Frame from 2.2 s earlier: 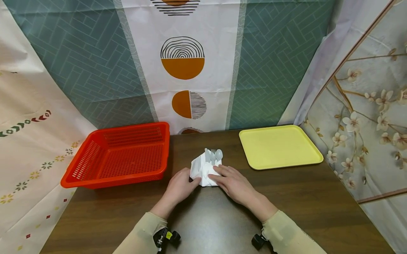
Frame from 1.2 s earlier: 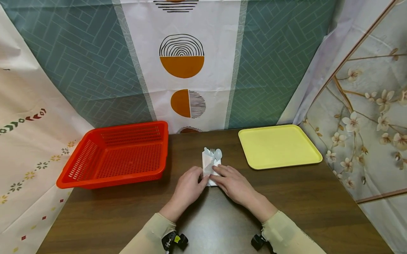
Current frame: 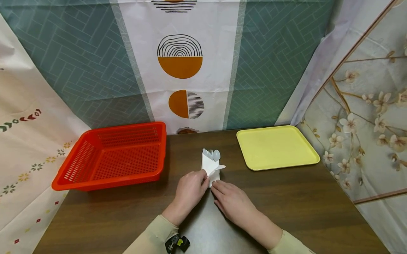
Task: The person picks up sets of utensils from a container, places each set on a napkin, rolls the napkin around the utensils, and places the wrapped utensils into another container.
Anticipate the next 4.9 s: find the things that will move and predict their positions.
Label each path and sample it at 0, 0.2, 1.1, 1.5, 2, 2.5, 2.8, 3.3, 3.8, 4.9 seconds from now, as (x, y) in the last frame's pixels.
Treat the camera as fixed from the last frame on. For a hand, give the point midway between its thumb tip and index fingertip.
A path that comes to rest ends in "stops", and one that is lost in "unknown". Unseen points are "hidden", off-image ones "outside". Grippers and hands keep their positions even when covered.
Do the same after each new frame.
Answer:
left hand: (205, 181) (206, 181) (207, 188) (207, 188) (207, 188) (207, 189) (207, 190) (208, 190) (205, 182) (203, 178)
right hand: (211, 194) (211, 195) (213, 197) (216, 199) (217, 189) (217, 190) (217, 195) (214, 195) stops

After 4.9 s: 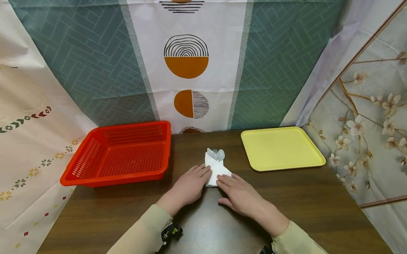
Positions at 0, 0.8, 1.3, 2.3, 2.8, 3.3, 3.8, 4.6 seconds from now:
left hand: (206, 178) (211, 188) (211, 189) (211, 189) (211, 190) (207, 189) (205, 177) (205, 176)
right hand: (217, 192) (221, 182) (226, 179) (221, 187) (219, 187) (219, 187) (217, 191) (215, 194)

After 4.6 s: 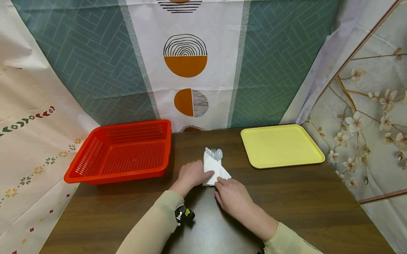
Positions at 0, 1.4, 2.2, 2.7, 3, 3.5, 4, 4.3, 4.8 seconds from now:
white napkin with plastic utensils: (214, 167) (215, 165) (215, 164) (214, 162) (210, 160) (208, 157) stops
left hand: (205, 173) (209, 172) (210, 172) (211, 168) (210, 167) (209, 165) stops
right hand: (215, 191) (215, 191) (215, 191) (215, 187) (216, 182) (216, 170) (217, 166) (217, 163) (217, 162)

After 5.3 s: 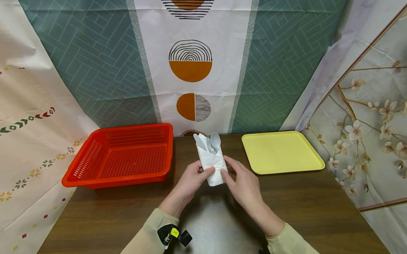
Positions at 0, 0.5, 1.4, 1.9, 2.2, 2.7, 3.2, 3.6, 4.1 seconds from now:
right hand: (221, 165) (221, 165) (221, 166) (220, 168) (219, 174) (219, 179) (218, 180) (219, 176) (220, 169)

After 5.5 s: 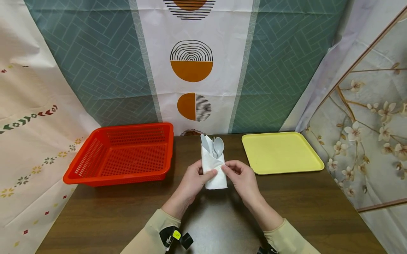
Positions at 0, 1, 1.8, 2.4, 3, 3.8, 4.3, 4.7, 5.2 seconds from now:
white napkin with plastic utensils: (214, 162) (200, 159) (179, 154) (161, 148) (149, 142) (150, 152) (154, 155) stops
left hand: (214, 168) (198, 166) (177, 162) (160, 156) (147, 148) (146, 154) (151, 161) stops
right hand: (220, 167) (215, 168) (198, 168) (177, 174) (163, 182) stops

